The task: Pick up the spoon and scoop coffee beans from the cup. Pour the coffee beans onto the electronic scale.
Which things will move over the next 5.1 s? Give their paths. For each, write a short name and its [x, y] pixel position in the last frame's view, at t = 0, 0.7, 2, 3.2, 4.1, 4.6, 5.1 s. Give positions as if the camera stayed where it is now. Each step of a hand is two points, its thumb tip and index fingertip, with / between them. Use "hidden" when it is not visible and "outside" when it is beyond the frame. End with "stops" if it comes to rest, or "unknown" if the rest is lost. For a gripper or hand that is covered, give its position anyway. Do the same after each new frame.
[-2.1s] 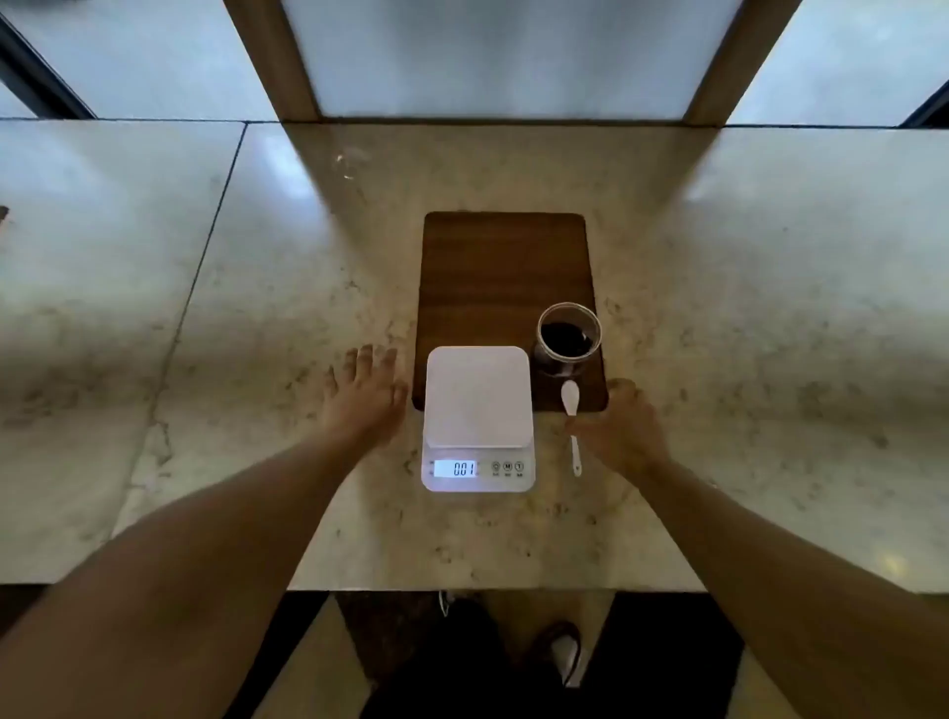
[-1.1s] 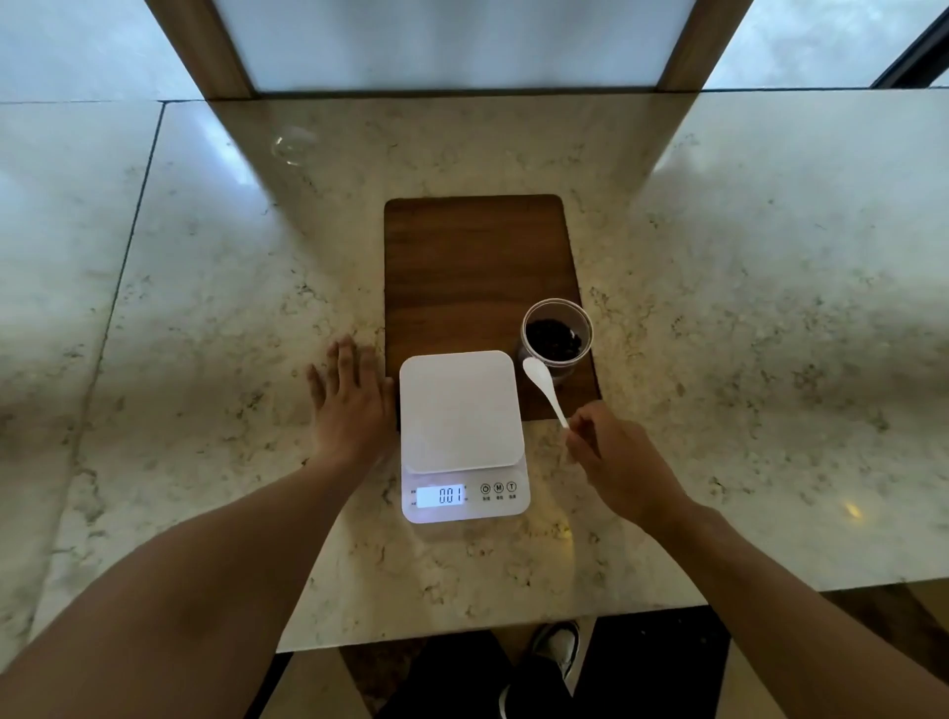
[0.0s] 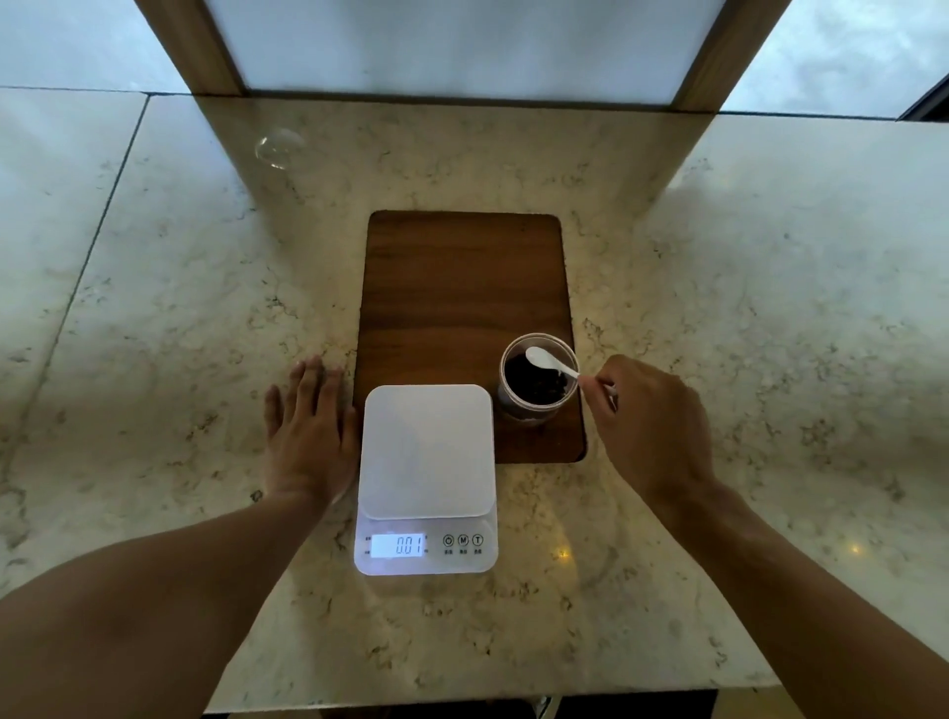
white plastic spoon: [566, 371] [560, 363] [558, 388] [563, 383] [549, 385] [485, 441] [477, 448]
spoonful of coffee beans: hidden hidden hidden [526, 365] [511, 365] [450, 425] [442, 436]
right hand: [585, 375]/[603, 392] [587, 369]/[608, 385] [585, 373]/[597, 412] [601, 375]/[599, 408] [590, 382]/[586, 414] [522, 433]/[524, 465] [513, 444]/[522, 470]

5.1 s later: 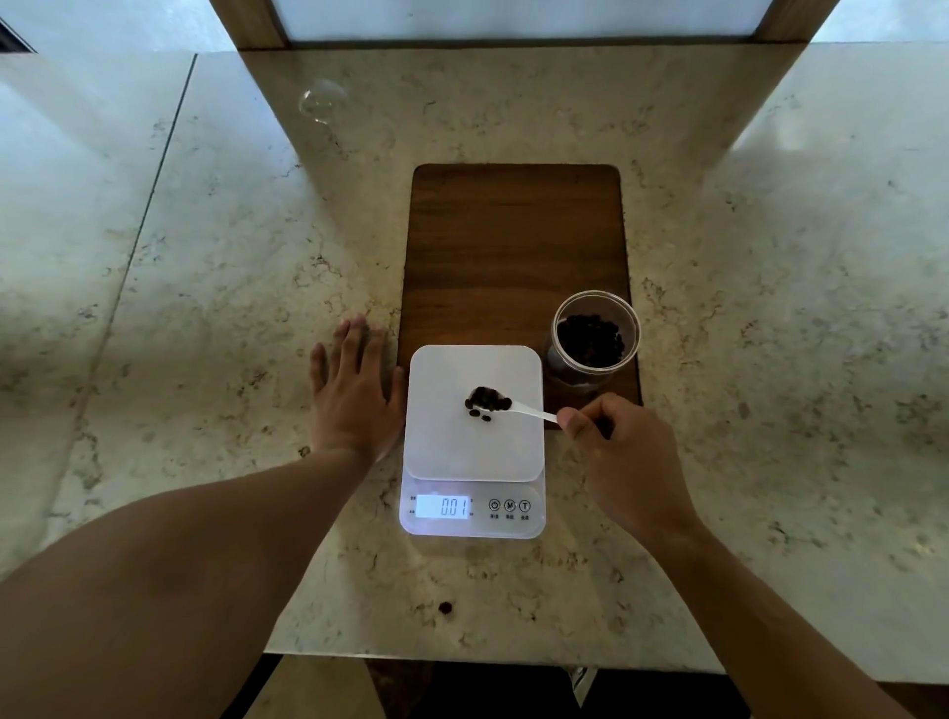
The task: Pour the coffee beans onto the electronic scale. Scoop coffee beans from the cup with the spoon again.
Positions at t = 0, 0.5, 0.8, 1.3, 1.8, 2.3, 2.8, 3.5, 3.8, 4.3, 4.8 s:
white plastic spoon: [525, 411] [526, 398] [597, 330] [620, 338] [628, 336] [613, 351] [615, 345] [632, 325] [613, 340] [616, 343] [621, 342]
right hand: [564, 407]/[573, 435] [564, 404]/[573, 423] [645, 346]/[652, 370] [649, 341]/[664, 365] [658, 330]/[674, 352] [634, 327]/[645, 362] [653, 329]/[651, 362] [663, 315]/[678, 338] [634, 320]/[648, 344] [652, 324]/[658, 362] [661, 325]/[661, 359]

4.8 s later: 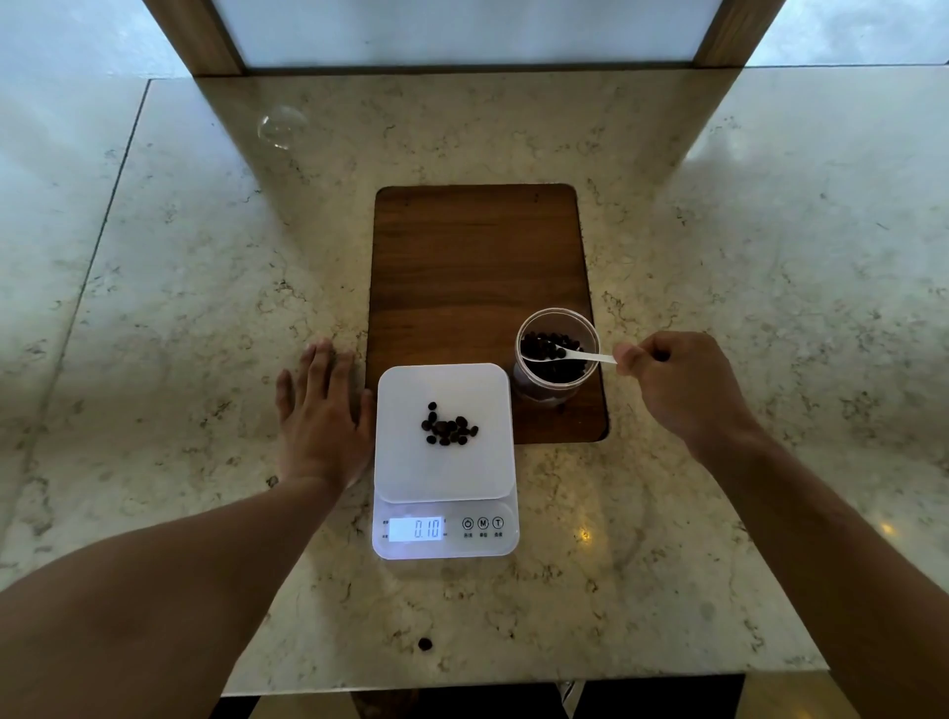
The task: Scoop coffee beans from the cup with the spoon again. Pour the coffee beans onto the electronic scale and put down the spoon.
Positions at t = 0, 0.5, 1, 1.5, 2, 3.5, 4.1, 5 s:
white plastic spoon: [583, 356] [585, 356] [591, 355] [583, 356] [534, 381] [490, 412] [503, 411] [553, 459]
spoonful of coffee beans: [544, 348] [546, 345] [552, 345] [543, 347] [491, 372] [453, 411] hidden hidden
right hand: [619, 338]/[621, 371] [621, 338]/[621, 372] [631, 341]/[627, 373] [627, 343]/[624, 375] [575, 365]/[573, 398] [532, 408]/[538, 429] [553, 416]/[560, 440] [585, 492]/[588, 498]

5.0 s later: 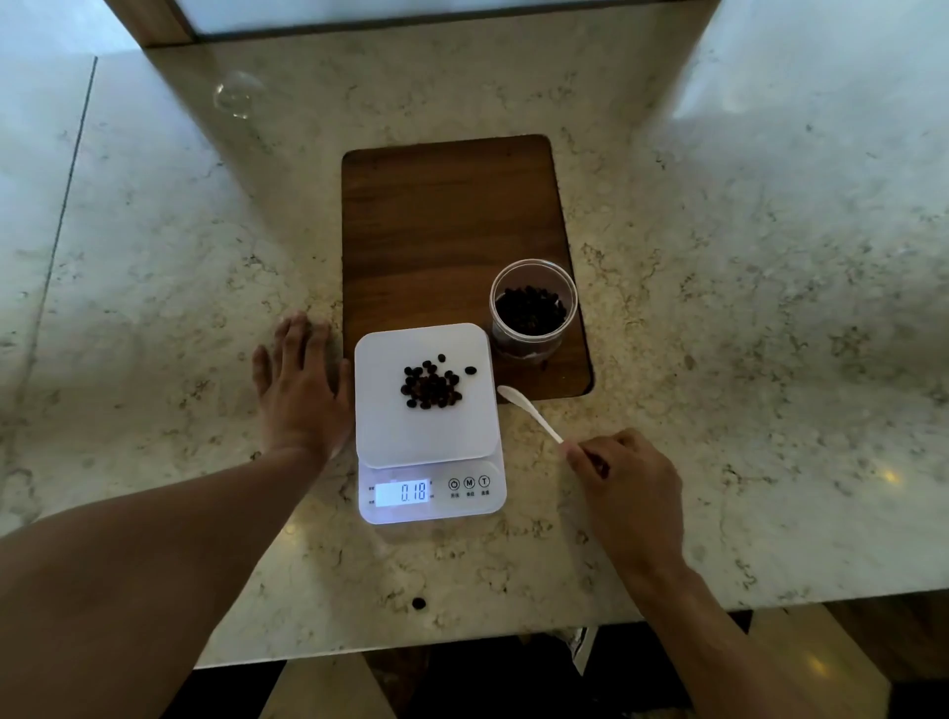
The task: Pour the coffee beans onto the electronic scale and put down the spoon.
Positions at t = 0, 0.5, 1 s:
right hand: [570, 447]/[575, 452] [534, 452]/[546, 455] [536, 441]/[550, 452]

